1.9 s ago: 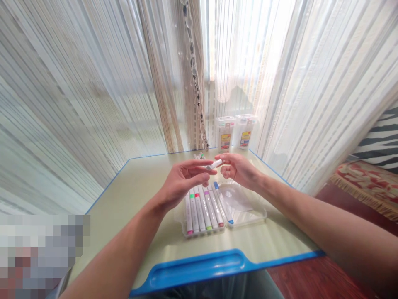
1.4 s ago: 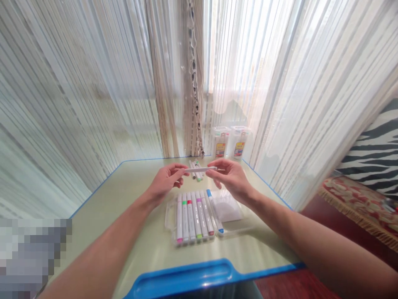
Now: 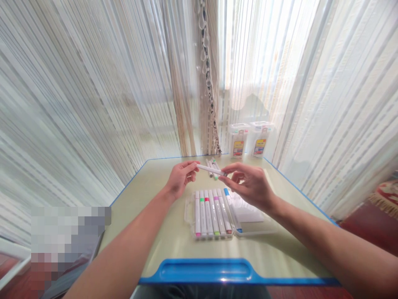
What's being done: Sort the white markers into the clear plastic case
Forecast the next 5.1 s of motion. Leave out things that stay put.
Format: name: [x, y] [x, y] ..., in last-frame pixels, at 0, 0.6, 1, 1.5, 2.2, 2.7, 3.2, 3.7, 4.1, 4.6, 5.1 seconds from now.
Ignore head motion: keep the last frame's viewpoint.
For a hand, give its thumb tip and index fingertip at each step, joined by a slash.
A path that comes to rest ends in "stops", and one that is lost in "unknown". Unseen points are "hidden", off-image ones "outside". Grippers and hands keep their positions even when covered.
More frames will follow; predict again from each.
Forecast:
white marker with pale grey ends: [210, 169] [210, 166] [213, 170] [214, 172] [226, 172] [219, 172] [221, 169] [232, 162] [234, 167] [236, 187] [239, 204]
left hand: [199, 164]/[201, 165] [198, 163]/[199, 160] [204, 165]/[205, 162] [207, 169]/[210, 165] [201, 163]/[206, 164] [211, 170]/[211, 167] [209, 169]/[212, 165] [204, 166]/[206, 168] [206, 167]/[208, 169] [209, 170]/[211, 172] [227, 186]/[232, 185]
right hand: [221, 179]/[222, 176] [222, 174]/[221, 172] [218, 178]/[217, 177] [217, 180]/[216, 180] [221, 169]/[222, 176] [217, 181]/[221, 179] [219, 176]/[221, 174] [229, 160]/[232, 161] [228, 162]/[233, 167] [228, 183]/[240, 189] [237, 200]/[248, 210]

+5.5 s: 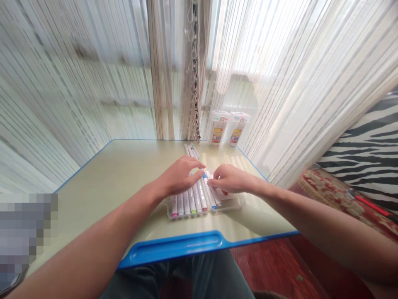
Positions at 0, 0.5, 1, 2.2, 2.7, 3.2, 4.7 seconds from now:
left hand: [206, 172]/[210, 173] [217, 195]/[218, 191] [219, 216]/[221, 206] [211, 175]/[210, 180] [169, 149]/[171, 158] [169, 151]/[171, 159] [186, 148]/[184, 149]
right hand: [211, 183]/[220, 193] [212, 182]/[208, 172] [215, 189]/[207, 177] [209, 171]/[208, 166] [185, 157]/[188, 156] [187, 156]/[190, 155] [201, 148]/[200, 154]

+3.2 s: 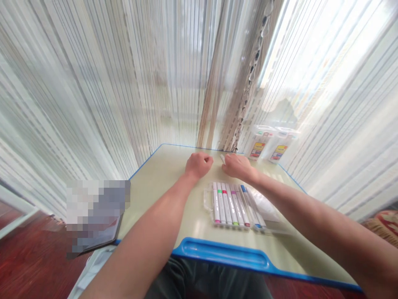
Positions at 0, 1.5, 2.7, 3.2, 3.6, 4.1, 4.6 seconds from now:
white marker with black end: [223, 159] [231, 159] [234, 159] [237, 166] [234, 162] [244, 168] [236, 158]
left hand: [210, 158]/[211, 166] [232, 158]/[228, 158] [231, 157]/[227, 158] [240, 169]/[231, 168] [233, 161]/[231, 162] [236, 170]/[237, 167] [232, 159]/[228, 156]
right hand: [225, 165]/[226, 165] [246, 161]/[243, 166] [247, 160]/[242, 160] [243, 166]/[243, 167] [246, 161]/[242, 164] [238, 170]/[246, 173] [249, 158]/[246, 161]

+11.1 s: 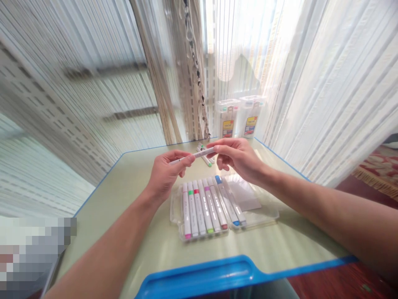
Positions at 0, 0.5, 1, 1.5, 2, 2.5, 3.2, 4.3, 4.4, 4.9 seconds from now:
white marker with black end: [194, 155] [195, 154] [201, 147] [203, 153] [201, 149] [196, 152] [204, 156] [204, 161] [204, 158] [201, 148]
left hand: [197, 158]/[193, 158] [196, 156]/[193, 162] [188, 149]/[188, 150] [198, 157]/[195, 157] [188, 152]/[194, 151] [196, 155]/[195, 153] [203, 158]/[202, 158] [208, 163]/[204, 164] [204, 160]/[202, 161] [190, 148]/[191, 155]
right hand: [211, 148]/[206, 149] [209, 150]/[206, 147] [215, 141]/[216, 146] [208, 150]/[211, 151] [217, 140]/[213, 144] [212, 143]/[211, 149] [207, 152]/[210, 156] [204, 163]/[208, 160] [206, 157]/[208, 157] [212, 144]/[212, 146]

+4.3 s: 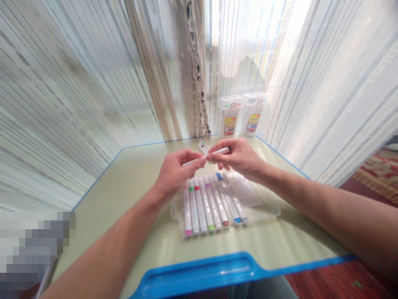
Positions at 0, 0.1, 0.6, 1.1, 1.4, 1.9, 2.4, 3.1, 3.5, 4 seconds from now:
white marker with black end: [206, 157] [205, 154] [202, 144] [204, 142] [209, 146] [210, 151] [211, 154] [202, 160] stops
left hand: [209, 159]/[205, 161] [206, 156]/[203, 157] [191, 144]/[192, 151] [191, 144]/[193, 145] [199, 156]/[204, 143] [204, 162]/[206, 150] [205, 162]/[207, 155] [196, 155]/[198, 152] [198, 157]/[202, 156] [197, 154]/[196, 162]
right hand: [205, 159]/[210, 157] [207, 153]/[210, 153] [214, 140]/[214, 142] [218, 136]/[218, 140] [218, 141]/[217, 141] [217, 146]/[214, 146] [217, 147]/[214, 147] [200, 177]/[202, 164] [202, 176]/[203, 165] [204, 172]/[210, 165]

